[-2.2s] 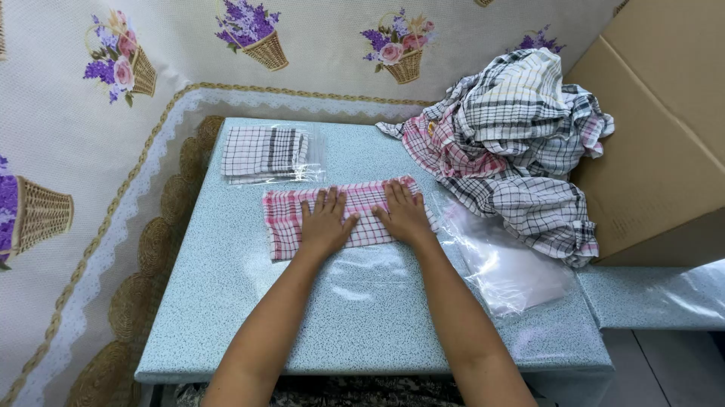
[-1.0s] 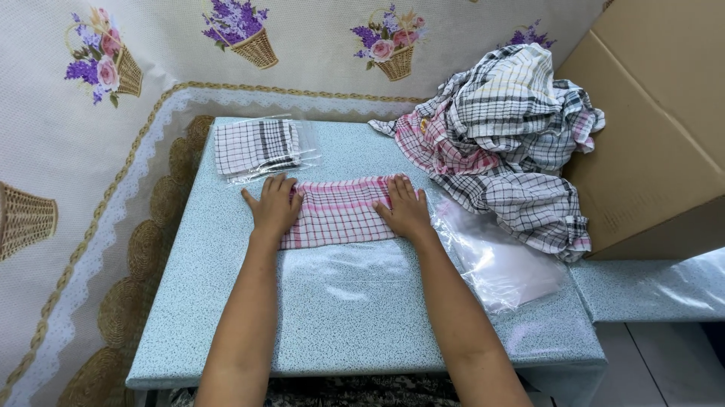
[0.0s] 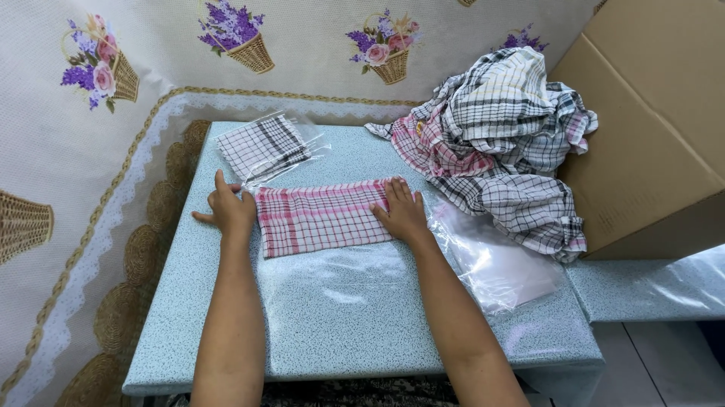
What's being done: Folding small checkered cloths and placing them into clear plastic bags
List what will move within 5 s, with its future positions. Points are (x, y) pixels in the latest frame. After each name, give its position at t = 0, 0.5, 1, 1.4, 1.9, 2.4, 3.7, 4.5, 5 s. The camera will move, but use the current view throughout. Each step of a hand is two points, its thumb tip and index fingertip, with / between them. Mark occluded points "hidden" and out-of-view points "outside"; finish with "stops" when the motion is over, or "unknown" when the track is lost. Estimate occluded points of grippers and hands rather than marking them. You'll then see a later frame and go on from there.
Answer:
pink and white checkered cloth: (339, 216) (343, 214) (331, 227) (330, 235) (331, 235) (313, 247) stops
left hand: (242, 197)/(218, 174) (358, 213)/(345, 194) (329, 236)/(292, 210) (343, 194)/(356, 169) (374, 177)/(377, 174) (326, 199)/(333, 199) (313, 208)/(321, 208) (351, 229)/(347, 204) (331, 223)/(333, 206)
right hand: (370, 204)/(386, 183) (356, 213)/(366, 189) (385, 200)/(392, 178) (401, 204)/(407, 197) (404, 205)/(407, 190) (374, 234)/(372, 225) (361, 255)/(359, 243) (375, 220)/(371, 215) (367, 226)/(364, 222)

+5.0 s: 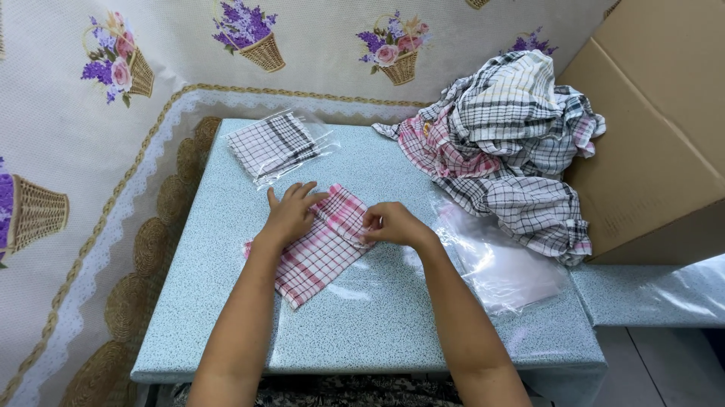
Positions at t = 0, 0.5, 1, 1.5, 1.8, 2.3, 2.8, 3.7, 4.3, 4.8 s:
pink and white checkered cloth: (315, 245) (315, 245) (315, 246) (316, 246) (316, 245) (318, 242) (347, 231) (352, 224) (354, 216) (355, 216)
left hand: (337, 221)/(339, 205) (324, 215)/(328, 210) (313, 218)/(320, 214) (357, 229)/(354, 204) (356, 223)/(347, 200) (302, 209)/(289, 202) (332, 211)/(326, 193) (344, 263)/(356, 250) (324, 227)/(328, 186) (329, 204)/(329, 197)
right hand: (372, 225)/(370, 221) (365, 233)/(364, 228) (354, 251)/(353, 245) (379, 231)/(380, 224) (358, 208)/(358, 191) (359, 231)/(355, 215) (383, 211)/(375, 212) (394, 246)/(394, 245) (375, 209)/(380, 206) (387, 203)/(386, 207)

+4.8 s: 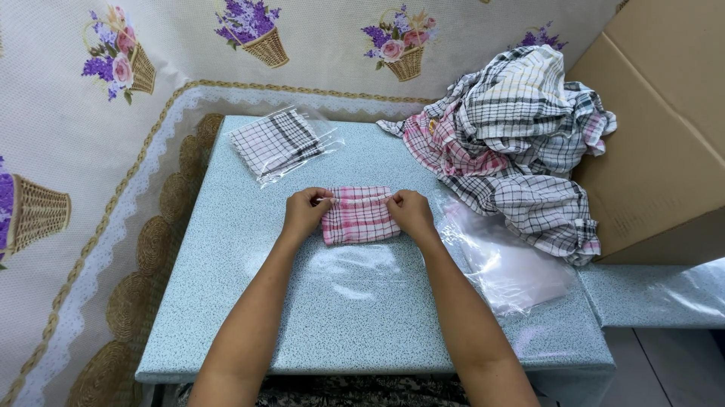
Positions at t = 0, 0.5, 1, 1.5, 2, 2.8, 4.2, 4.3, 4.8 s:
pink and white checkered cloth: (359, 215) (359, 215) (359, 213) (360, 214) (360, 215) (360, 216) (371, 233) (372, 232) (378, 226)
left hand: (333, 202)/(332, 195) (330, 207)/(331, 199) (335, 203)/(322, 187) (327, 206)/(322, 203) (356, 211)/(350, 189) (365, 226)/(340, 193) (332, 226)/(320, 213) (328, 224)/(337, 200) (347, 239)/(341, 232)
right hand: (392, 201)/(391, 206) (395, 202)/(394, 206) (408, 189)/(412, 192) (396, 204)/(396, 205) (374, 192)/(374, 176) (360, 218)/(380, 192) (375, 213)/(375, 201) (374, 242)/(374, 224) (395, 245)/(390, 228)

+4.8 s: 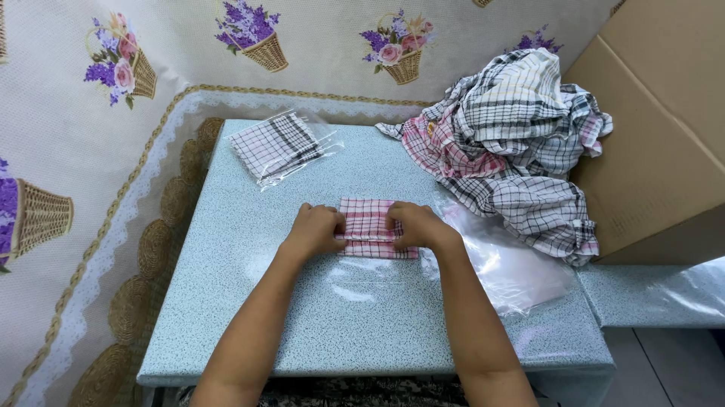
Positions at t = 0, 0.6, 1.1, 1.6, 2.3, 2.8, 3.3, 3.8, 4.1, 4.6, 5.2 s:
clear plastic bag: hidden hidden hidden hidden hidden hidden (498, 248) (367, 170) (351, 169) (356, 159) (325, 159)
left hand: (347, 242)/(340, 235) (348, 210)/(351, 205) (337, 221)/(343, 214) (337, 225)/(344, 220) (372, 222)/(359, 202) (369, 225)/(358, 200) (362, 227)/(363, 194) (338, 197)/(335, 184) (321, 186)/(313, 175) (348, 195)/(335, 181) (328, 187)/(313, 174)
right hand: (394, 247)/(389, 230) (406, 222)/(407, 219) (408, 229)/(406, 223) (409, 229)/(406, 223) (371, 207)/(382, 191) (400, 199)/(410, 181) (448, 217)/(448, 200) (360, 215)/(351, 214) (376, 202)/(369, 185) (373, 191)/(377, 186) (365, 195)/(375, 172)

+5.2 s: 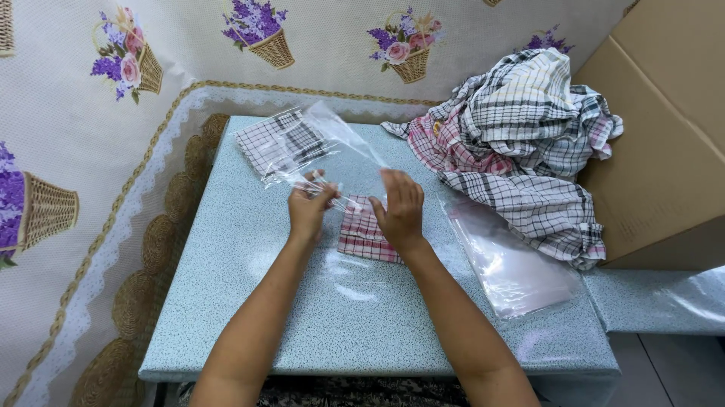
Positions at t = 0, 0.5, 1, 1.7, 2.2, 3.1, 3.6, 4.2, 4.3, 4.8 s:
pink and white checkered cloth: (381, 231) (400, 221) (402, 220) (403, 219) (406, 216) (383, 222) (378, 228) stops
clear plastic bag: (331, 158) (284, 154) (317, 202) (293, 206) (302, 207) (305, 203) stops
left hand: (333, 186)/(318, 173) (291, 171)/(292, 169) (329, 224)/(337, 212) (334, 214)/(316, 204) (339, 217)/(335, 203) (340, 205)/(341, 202) (341, 206)/(342, 203) stops
right hand: (371, 195)/(381, 172) (373, 210)/(392, 190) (375, 209)/(393, 186) (357, 225)/(373, 195) (377, 205)/(374, 188) (353, 220)/(356, 199) (342, 235)/(348, 208) (340, 245)/(343, 214) (342, 237)/(349, 207) (338, 237)/(347, 205)

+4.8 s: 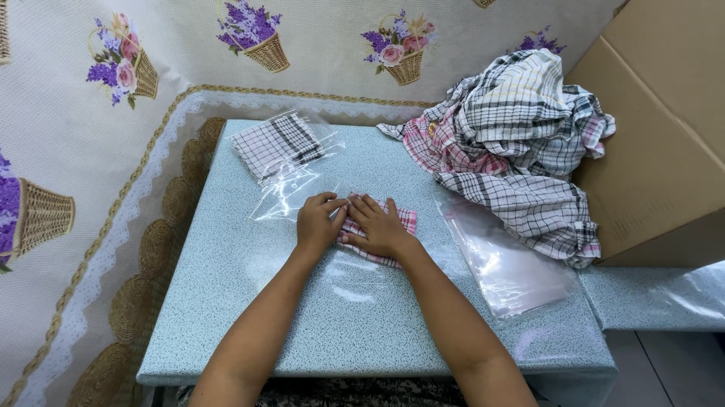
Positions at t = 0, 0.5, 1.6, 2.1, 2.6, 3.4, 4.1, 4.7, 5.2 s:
pink and white checkered cloth: (375, 230) (374, 227) (377, 224) (377, 224) (370, 218) (369, 216) (366, 215) (362, 214) (360, 216)
left hand: (343, 207)/(346, 203) (339, 213)/(340, 197) (349, 224)/(342, 223) (343, 223)/(342, 221) (354, 222)/(356, 217) (349, 245)/(341, 228) (347, 231)/(343, 227) (356, 216)/(339, 191) (345, 220)/(342, 197)
right hand: (337, 238)/(345, 206) (339, 231)/(347, 201) (405, 211)/(409, 194) (396, 226)/(413, 210) (398, 213)/(410, 192) (366, 239)/(363, 230) (369, 228)/(365, 224) (389, 212)/(402, 205) (387, 215)/(395, 213)

